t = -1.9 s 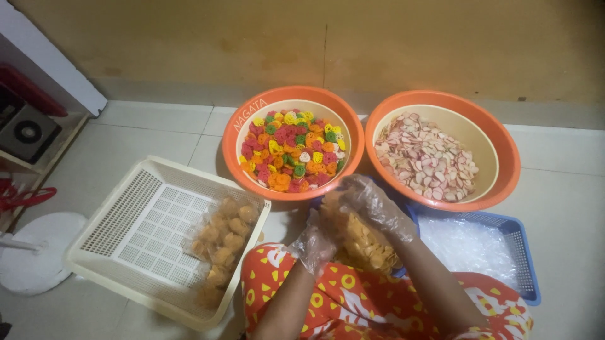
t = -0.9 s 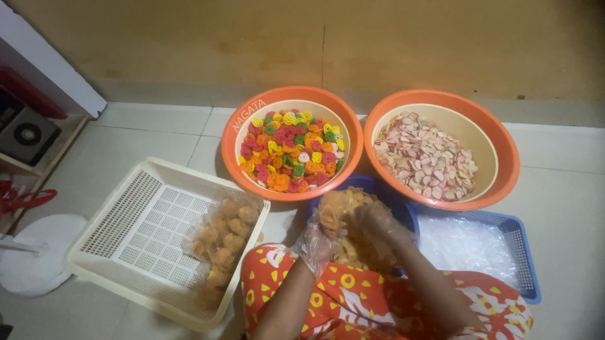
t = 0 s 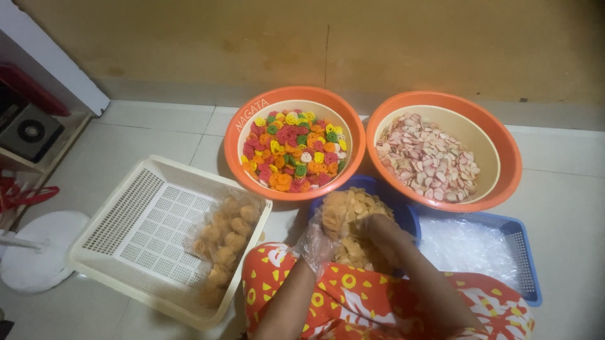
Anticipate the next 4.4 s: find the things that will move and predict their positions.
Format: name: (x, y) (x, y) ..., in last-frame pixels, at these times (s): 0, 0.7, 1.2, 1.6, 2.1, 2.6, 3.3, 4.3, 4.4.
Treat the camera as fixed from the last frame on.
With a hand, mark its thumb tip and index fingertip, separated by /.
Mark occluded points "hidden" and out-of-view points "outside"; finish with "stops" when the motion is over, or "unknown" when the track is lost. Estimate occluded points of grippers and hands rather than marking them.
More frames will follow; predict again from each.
clear plastic bag of tan crackers: (334, 213) (336, 216) (338, 216) (335, 219) (290, 226) (186, 254) (202, 263) (202, 268) (202, 268)
left hand: (323, 204)/(338, 197) (324, 208)/(331, 206) (323, 240)/(336, 217) (316, 197)/(321, 188) (283, 200)/(284, 198) (174, 211)/(180, 217) (191, 254)/(192, 256) (267, 217)/(278, 212) (274, 214)/(283, 209)
right hand: (359, 234)/(353, 235) (356, 200)/(349, 197) (355, 196)/(363, 192) (356, 190)/(360, 191) (290, 207)/(284, 219) (218, 204)/(218, 202) (214, 252)/(213, 247) (315, 223)/(321, 235) (323, 226)/(330, 232)

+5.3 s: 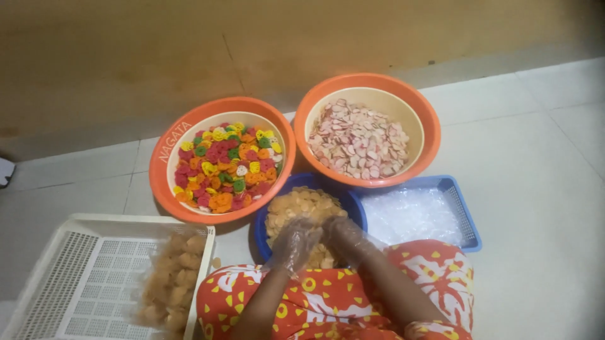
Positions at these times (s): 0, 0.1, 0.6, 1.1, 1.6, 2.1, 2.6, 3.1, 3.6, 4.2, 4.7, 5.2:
clear plastic bag of tan crackers: hidden hidden hidden (394, 209) (343, 214) (319, 226) (324, 219) (319, 218) (321, 216) (315, 218) (309, 222) (287, 232)
left hand: (316, 238)/(310, 228) (321, 238)/(318, 226) (338, 221)/(337, 214) (339, 224)/(336, 213) (319, 212)/(325, 206) (315, 225)/(310, 216) (316, 224)/(315, 224) (311, 220)/(309, 220) (304, 223)/(301, 224) (300, 200)/(299, 206) (290, 210)/(288, 209) (269, 205)/(263, 208)
right hand: (333, 234)/(335, 230) (335, 230)/(338, 227) (393, 205)/(394, 203) (390, 202)/(390, 203) (340, 214)/(340, 212) (321, 221)/(330, 219) (338, 205)/(347, 210) (321, 206)/(320, 202) (329, 202)/(325, 200) (313, 201)/(312, 197) (308, 196)/(308, 195) (304, 216)/(308, 210)

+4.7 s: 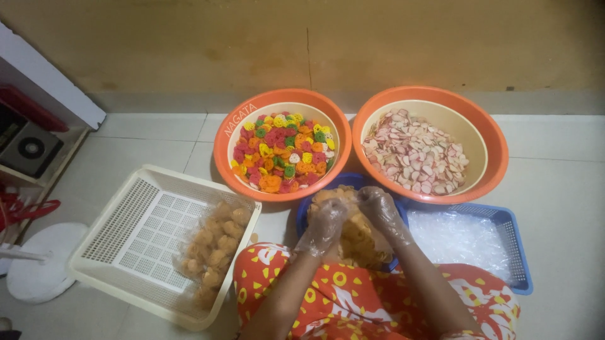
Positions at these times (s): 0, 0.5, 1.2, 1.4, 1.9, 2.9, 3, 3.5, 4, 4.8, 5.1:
clear plastic bag of tan crackers: (352, 219) (331, 223) (327, 224) (327, 224) (338, 222) (331, 227) (330, 225) (333, 225) (340, 222) (327, 224) (329, 224)
left hand: (335, 204)/(334, 202) (319, 194)/(313, 196) (312, 199)/(310, 196) (315, 199)/(312, 198) (324, 195)/(325, 195) (334, 202)/(328, 204) (329, 206)/(325, 206) (336, 205)/(330, 205) (331, 206)/(329, 204) (326, 200)/(328, 199) (332, 203)/(332, 201)
right hand: (357, 194)/(355, 193) (351, 212)/(356, 207) (343, 243)/(350, 232) (336, 241)/(342, 227) (340, 207)/(344, 197) (351, 229)/(354, 231) (347, 227)/(348, 229) (356, 223)/(359, 230) (342, 200)/(345, 191) (337, 231)/(344, 230) (337, 230)/(345, 225)

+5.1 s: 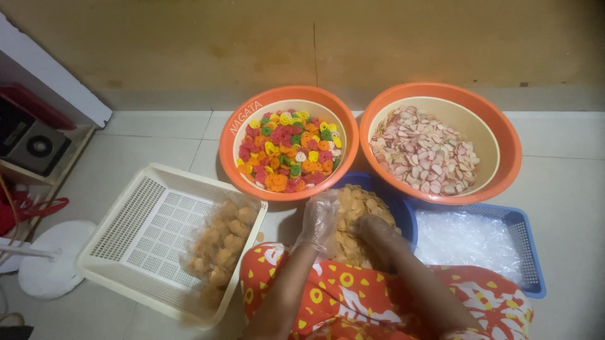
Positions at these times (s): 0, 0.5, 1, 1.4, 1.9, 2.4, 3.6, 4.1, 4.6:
clear plastic bag of tan crackers: (338, 223) (341, 222) (347, 220) (349, 219) (349, 219) (342, 214) (335, 208) stops
left hand: (341, 201)/(341, 200) (342, 198)/(342, 196) (346, 202)/(345, 198) (346, 196)/(344, 199) (349, 198)/(349, 196) (321, 198)/(327, 185) (311, 199)/(322, 206) (313, 194)/(327, 204) (308, 199)/(322, 202)
right hand: (346, 229)/(354, 224) (370, 210)/(372, 215) (347, 201)/(348, 189) (350, 196)/(350, 193) (355, 198)/(356, 197) (356, 196)/(361, 193) (370, 190)/(366, 177) (368, 231)/(366, 233) (373, 224)/(374, 232)

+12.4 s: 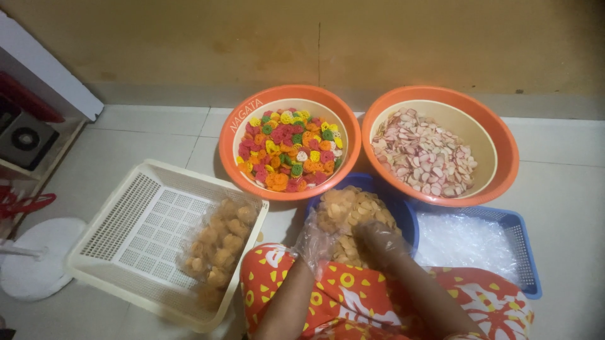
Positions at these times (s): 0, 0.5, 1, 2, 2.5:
right hand: (363, 247)/(368, 234) (374, 251)/(377, 254) (372, 237)/(376, 238) (374, 245)/(376, 242) (374, 241)/(378, 245)

